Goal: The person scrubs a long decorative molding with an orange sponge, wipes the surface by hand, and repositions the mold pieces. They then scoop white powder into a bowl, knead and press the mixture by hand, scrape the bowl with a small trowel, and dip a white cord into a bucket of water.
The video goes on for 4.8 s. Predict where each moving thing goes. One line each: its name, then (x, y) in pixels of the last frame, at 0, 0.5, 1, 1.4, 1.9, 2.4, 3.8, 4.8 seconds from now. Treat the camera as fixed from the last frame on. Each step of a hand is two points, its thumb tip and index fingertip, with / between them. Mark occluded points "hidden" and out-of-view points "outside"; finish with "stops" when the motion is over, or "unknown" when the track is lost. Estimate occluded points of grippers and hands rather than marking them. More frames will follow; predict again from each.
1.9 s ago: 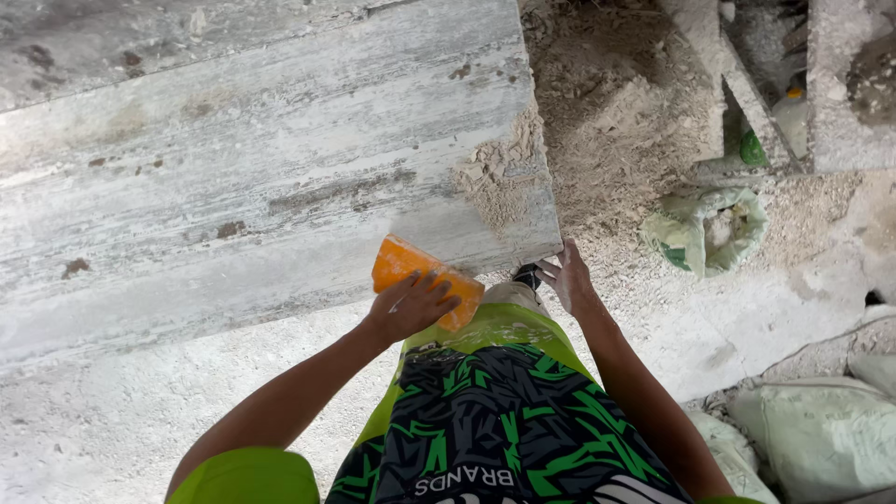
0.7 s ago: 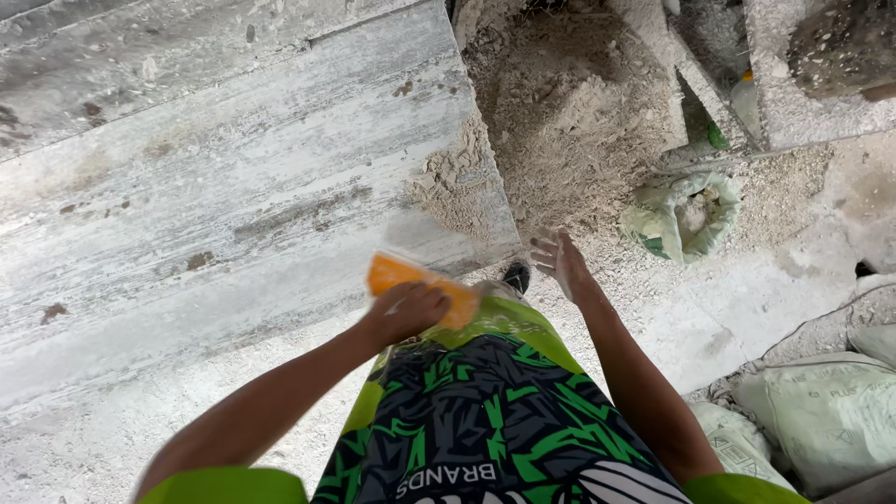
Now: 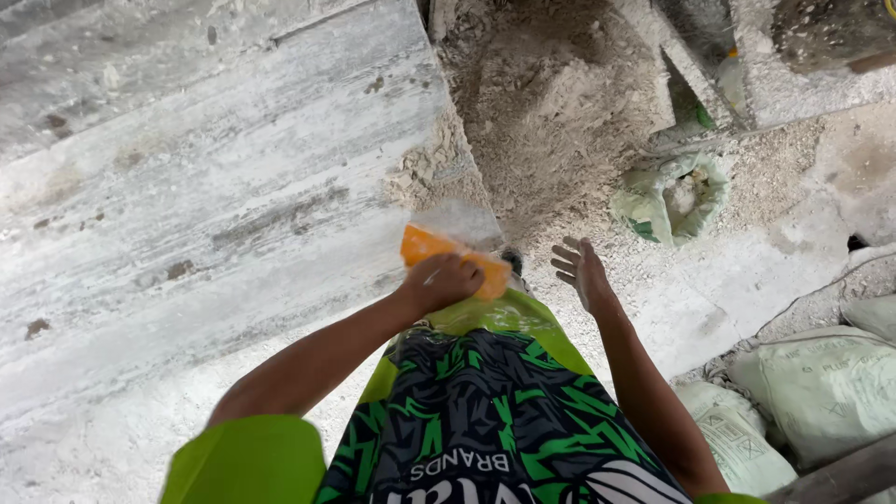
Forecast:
orange plastic scraper: (455, 260) (501, 230) (527, 217) (326, 246) (384, 172) (450, 154) (408, 293) (189, 421)
left hand: (461, 283)/(466, 276) (510, 252)/(514, 246) (540, 235)/(549, 221) (318, 237)/(312, 225) (373, 160)/(344, 141) (450, 133)/(421, 108) (378, 286)/(377, 275) (144, 450)/(149, 442)
right hand: (585, 236)/(562, 237) (558, 219)/(538, 220) (575, 223)/(558, 226) (500, 175)/(504, 158) (511, 185)/(520, 164) (565, 195)/(577, 188) (383, 212)/(384, 219) (131, 386)/(145, 389)

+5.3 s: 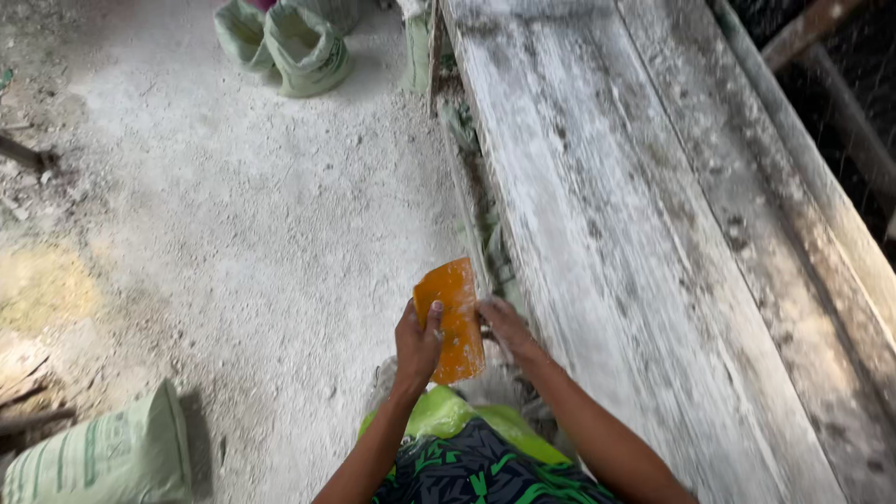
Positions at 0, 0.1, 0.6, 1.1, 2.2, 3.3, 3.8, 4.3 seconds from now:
orange plastic scraper: (451, 321) (437, 277) (381, 51) outside outside outside stops
left hand: (437, 302)/(435, 298) (424, 274)/(424, 270) (374, 113)/(376, 112) (424, 80)/(425, 78) outside (543, 23)/(542, 44) (527, 34)/(529, 48) (489, 42)/(495, 45)
right hand: (477, 298)/(471, 307) (466, 282)/(465, 292) (444, 208)/(442, 220) (493, 130)/(488, 139) (508, 92)/(502, 106) (527, 55)/(554, 63) (504, 62)/(519, 54) (524, 78)/(530, 65)

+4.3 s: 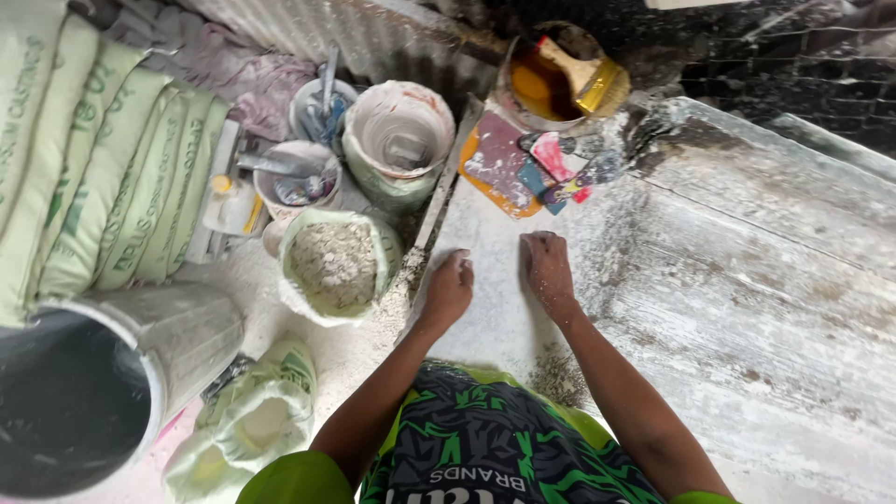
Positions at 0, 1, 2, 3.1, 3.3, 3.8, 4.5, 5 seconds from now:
long brown cornice mold: (784, 203) (784, 203) (784, 203) (784, 203) (784, 203) (784, 203) outside (830, 312)
left hand: (467, 263)/(466, 251) (526, 278)/(523, 240) (398, 256)/(387, 233) (483, 158)/(478, 146) (485, 136)/(485, 114) (594, 156)/(585, 148) (689, 184)/(701, 166) (629, 270)/(637, 274)
right hand: (536, 254)/(525, 236) (600, 289)/(602, 276) (533, 322)/(535, 318) (717, 354)/(695, 348) (737, 336)/(718, 325) (730, 313)/(709, 313) (724, 353)/(705, 343) (793, 351)/(760, 337)

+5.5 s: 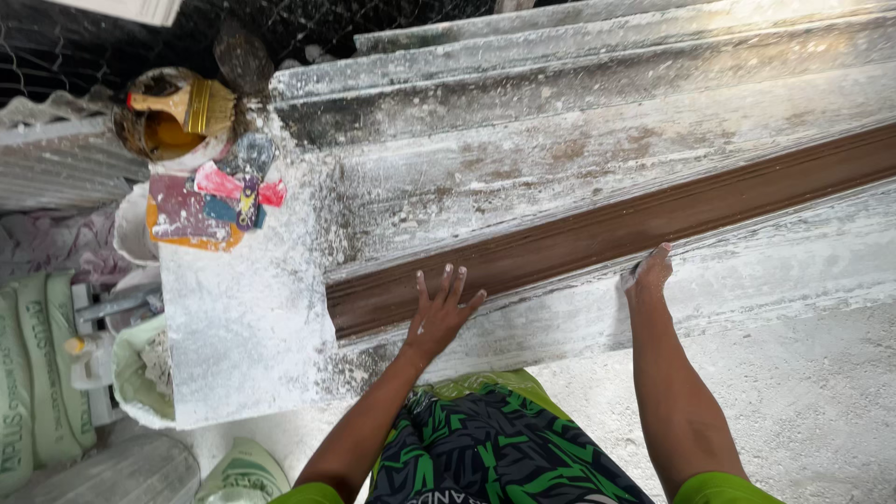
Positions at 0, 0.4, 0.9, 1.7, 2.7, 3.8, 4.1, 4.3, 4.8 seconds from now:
long brown cornice mold: (623, 227) (638, 230) (638, 268) (704, 281) (677, 284) (642, 294) (638, 295) (641, 295) (694, 301)
left hand: (454, 311)/(481, 291) (448, 327)/(466, 296) (419, 352)/(428, 318) (464, 362)/(475, 326) (466, 372)/(474, 337) (360, 327)/(327, 321) (353, 326)/(322, 323) (358, 328)/(328, 323) (418, 178)/(394, 146)
right hand: (678, 232)/(659, 233) (660, 243)/(632, 248) (622, 282)/(602, 276) (676, 299)/(658, 289) (659, 313)/(640, 332) (688, 312)/(711, 318) (683, 308)/(716, 318) (688, 309)/(721, 318) (648, 240)/(688, 226)

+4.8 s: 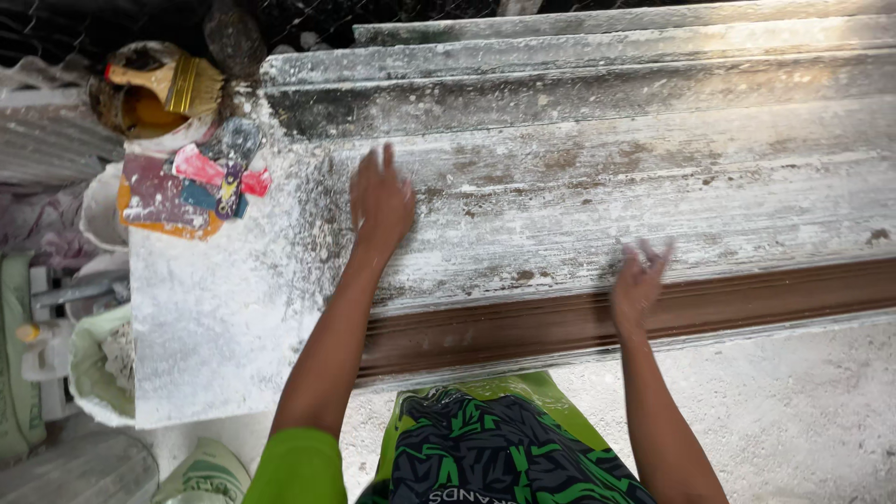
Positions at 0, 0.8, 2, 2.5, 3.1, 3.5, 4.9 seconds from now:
long green cornice mold: (595, 95) (590, 115) (611, 232) (618, 248) (629, 241) (614, 240) (641, 262)
long olive cornice mold: hidden hidden (628, 70) (628, 70) (628, 70) (628, 70) (597, 53)
left hand: (409, 178)/(386, 144) (414, 136)/(402, 119) (379, 293)/(385, 247) (383, 303)/(401, 258) (444, 293)/(441, 242) (446, 274)/(429, 230) (446, 118)/(426, 90)
right hand: (632, 254)/(672, 243) (603, 195)/(591, 192) (624, 237)/(605, 234) (634, 257)/(622, 264) (646, 255)/(643, 264) (671, 239)/(689, 256) (582, 144)/(587, 136)

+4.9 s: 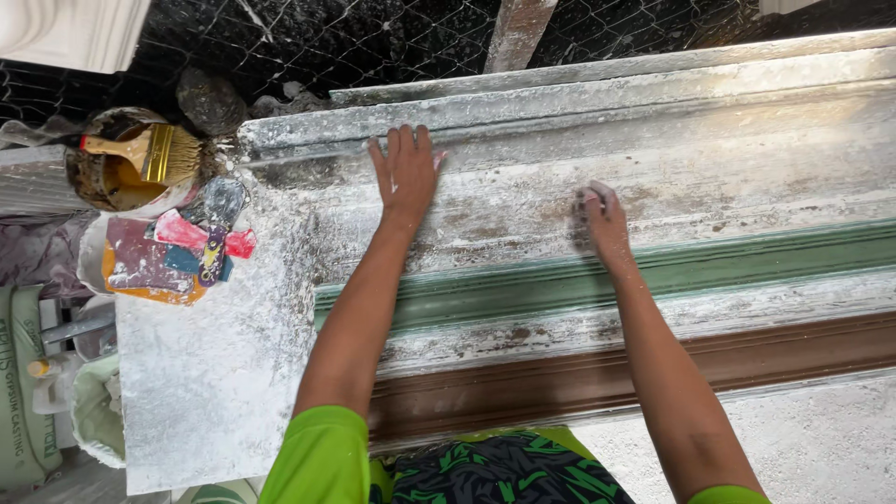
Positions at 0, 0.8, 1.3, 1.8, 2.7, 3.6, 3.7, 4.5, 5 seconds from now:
long olive cornice mold: (588, 133) (644, 203) (643, 196) (644, 193) (582, 203) (564, 202) (561, 203) (603, 199) (603, 199)
putty knife with purple handle: (217, 231) (217, 231) (217, 231) (217, 231) (217, 231) (217, 231) (217, 231) (228, 218) (558, 321)
left hand: (440, 156)/(419, 128) (398, 265)/(391, 231) (418, 262)/(416, 220) (452, 261)/(432, 201) (349, 228)/(327, 234) (403, 235)/(392, 221) (397, 234)/(390, 218) (236, 234)/(220, 228) (522, 332)/(512, 310)
right hand: (584, 181)/(590, 170) (649, 208)/(638, 214) (669, 201)/(660, 218) (672, 209)/(678, 229) (529, 237)/(532, 222) (500, 251)/(492, 237) (499, 250)/(491, 236) (488, 270)/(481, 253) (581, 383)/(582, 368)

